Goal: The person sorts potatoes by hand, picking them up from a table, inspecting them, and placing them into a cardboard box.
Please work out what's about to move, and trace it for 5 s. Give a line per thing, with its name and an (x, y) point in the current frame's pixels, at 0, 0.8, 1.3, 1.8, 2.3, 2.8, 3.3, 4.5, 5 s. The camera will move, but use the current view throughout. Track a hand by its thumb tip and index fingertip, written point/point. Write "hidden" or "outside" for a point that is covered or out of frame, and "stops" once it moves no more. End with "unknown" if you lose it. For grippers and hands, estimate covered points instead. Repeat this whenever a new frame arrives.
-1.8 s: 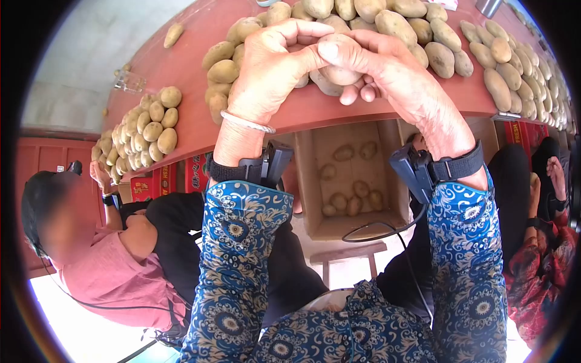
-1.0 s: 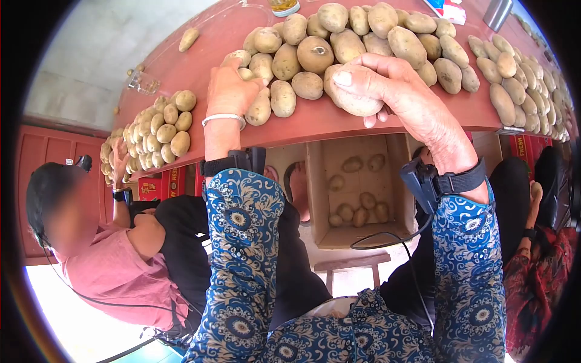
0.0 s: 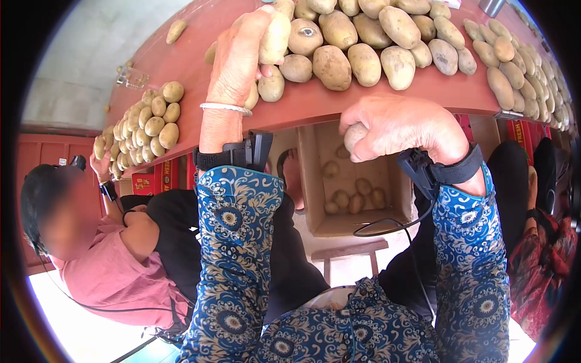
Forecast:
pale yellow oval potato: (274, 38) (342, 94) (354, 133) (345, 148) hidden hidden hidden hidden hidden
long tan potato: (399, 26) (399, 26) (399, 26) (399, 26) (398, 26) (392, 17) (351, 58) hidden hidden
left hand: (267, 9)/(280, 29) (362, 98)/(347, 98) (344, 144)/(341, 128) (332, 85)/(326, 87) (305, 39)/(306, 41) (317, 30)/(317, 40) (346, 30)/(363, 45) (340, 121)/(336, 124) (341, 124)/(340, 126)
right hand: (361, 156)/(364, 144) (346, 119)/(341, 81) (369, 144)/(359, 127) (405, 16)/(396, 18) (403, 20)/(416, 6) (379, 13)/outside (366, 7)/(358, 1) (489, 8)/(484, 3) (443, 33)/(461, 25)

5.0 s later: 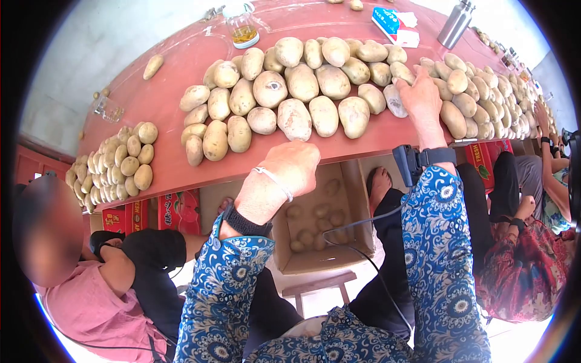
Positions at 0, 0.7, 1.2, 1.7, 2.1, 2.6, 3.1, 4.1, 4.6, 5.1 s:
slim oval tan potato: (402, 74) (330, 126) (325, 185) hidden hidden hidden hidden hidden hidden hidden
small tan potato: (417, 101) (417, 101) (417, 101) (417, 101) (417, 101) (415, 99) (415, 98) (335, 183) hidden hidden
left hand: (303, 172)/(303, 174) (350, 149)/(338, 129) (313, 194)/(310, 186) (310, 180)/(309, 176) (312, 179)/(308, 174) (315, 181)/(310, 175) (367, 179)/(369, 172) (332, 186)/(332, 171) (325, 171)/(323, 165) (321, 159)/(317, 151)
right hand: (398, 78)/(416, 67) (346, 74)/(349, 92) (375, 61)/(371, 75) (403, 58)/(395, 60) (419, 65)/(424, 63) (411, 85)/(419, 80) (413, 88)/(419, 85) (385, 84)/(381, 81) (397, 90)/(401, 80) (396, 97)/(403, 83)

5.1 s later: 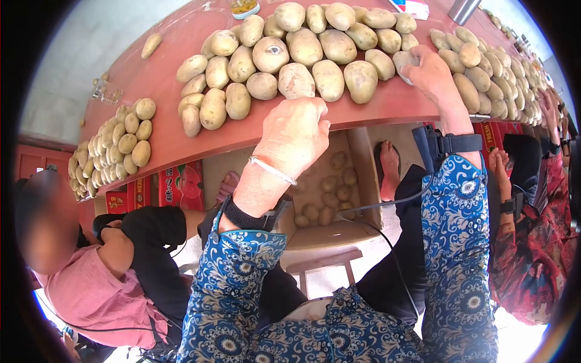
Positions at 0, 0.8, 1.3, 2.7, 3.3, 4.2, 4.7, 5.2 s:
greyish potato: (406, 66) (379, 56) (350, 131) hidden hidden hidden hidden hidden
small pale oval potato: (379, 64) (379, 64) (379, 64) (389, 49) (336, 120) hidden hidden hidden
left hand: (323, 123)/(320, 116) (341, 107)/(323, 69) (355, 158)/(335, 136) (321, 162)/(315, 155) (312, 73)/(353, 97) (342, 151)/(338, 150) (342, 151)/(335, 146) (347, 127)/(337, 115)
right hand: (404, 63)/(412, 51) (387, 67)/(377, 41) (376, 54)/(372, 58) (392, 35)/(387, 39) (397, 15)/(368, 26) (388, 33)/(382, 40) (351, 75)/(362, 52) (362, 71)/(363, 59)

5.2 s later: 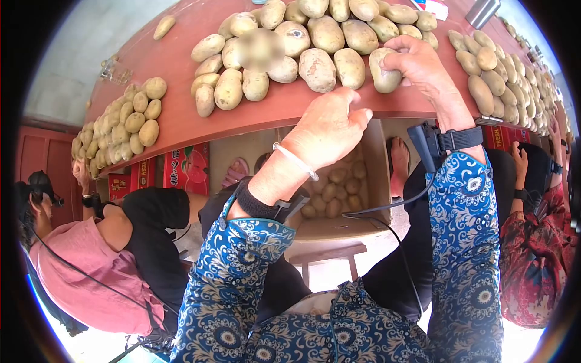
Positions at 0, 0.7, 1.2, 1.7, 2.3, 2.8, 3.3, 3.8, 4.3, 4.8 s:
pear-shaped yellowish potato: (385, 70) (367, 146) hidden hidden hidden hidden hidden hidden hidden hidden
oblong yellow-tan potato: (350, 68) (350, 68) (350, 68) (350, 68) (359, 70) (356, 84) (347, 137) hidden hidden hidden
large scuffed pinkish potato: (318, 70) (318, 70) (318, 70) (318, 70) (318, 70) (321, 69) (321, 71) (320, 62) (328, 68) (337, 74)
left hand: (367, 114)/(356, 102) (371, 161)/(354, 140) (370, 153)/(361, 156) (331, 74)/(328, 59) (342, 101)/(334, 61) (333, 103)/(330, 62) (330, 104)/(327, 67) (334, 91)/(333, 66) (337, 87)/(334, 59) (343, 81)/(328, 58)
right hand: (382, 61)/(383, 50) (377, 58)/(375, 57) (386, 53)/(388, 59) (389, 47)/(385, 50) (361, 67)/(372, 69) (353, 81)/(363, 71) (362, 133)/(357, 117) (367, 103)/(369, 100) (375, 67)/(375, 72) (383, 50)/(363, 69)

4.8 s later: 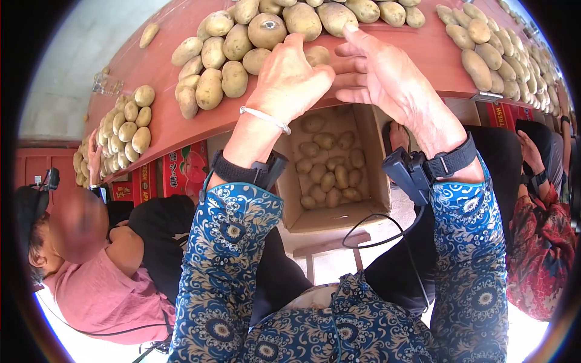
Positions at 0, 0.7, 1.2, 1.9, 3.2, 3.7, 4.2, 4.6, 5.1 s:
large scuffed pinkish potato: (315, 60) (329, 44) (359, 65) (324, 81) (310, 96) (303, 107) (304, 106) (299, 112) (306, 110)
left hand: (315, 66)/(299, 44) (329, 52)/(322, 30) (316, 43)/(338, 49) (297, 47)/(341, 44) (277, 52)/(315, 50) (275, 51)/(311, 52) (271, 55)/(302, 55) (272, 60)/(299, 60) (278, 62)/(300, 64)
right hand: (348, 26)/(337, 51) (360, 24)/(340, 43) (360, 14)/(347, 31) (327, 30)/(322, 58) (298, 51)/(287, 60) (281, 69)/(279, 79) (282, 69)/(281, 83) (275, 73)/(280, 99) (280, 68)/(282, 94)

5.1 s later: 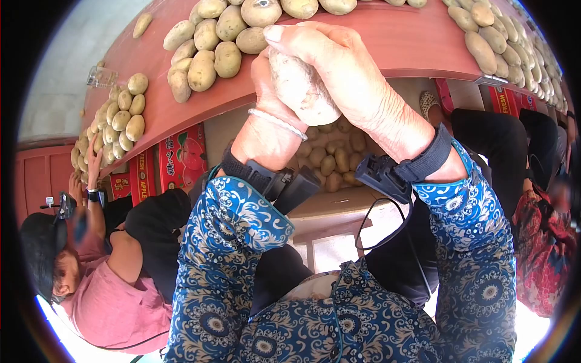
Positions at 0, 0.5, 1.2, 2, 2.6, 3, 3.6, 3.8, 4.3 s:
large scuffed pinkish potato: (304, 85) (302, 85) (314, 63) (316, 69) (316, 70) (321, 68) (310, 64) (311, 64) (307, 78)
left hand: (275, 40)/(298, 40) (275, 42)/(298, 40) (283, 32)/(317, 21) (277, 42)/(298, 32) (277, 37)/(308, 28) (276, 26)/(305, 28) (266, 35)/(304, 33) (273, 33)/(303, 30) (251, 27)/(294, 30)
right hand: (272, 36)/(276, 65) (271, 35)/(269, 65) (301, 11)/(300, 28) (295, 24)/(292, 29) (301, 19)/(292, 26) (308, 19)/(296, 24) (315, 41)/(292, 27) (315, 34)/(303, 26) (289, 45)/(297, 64)

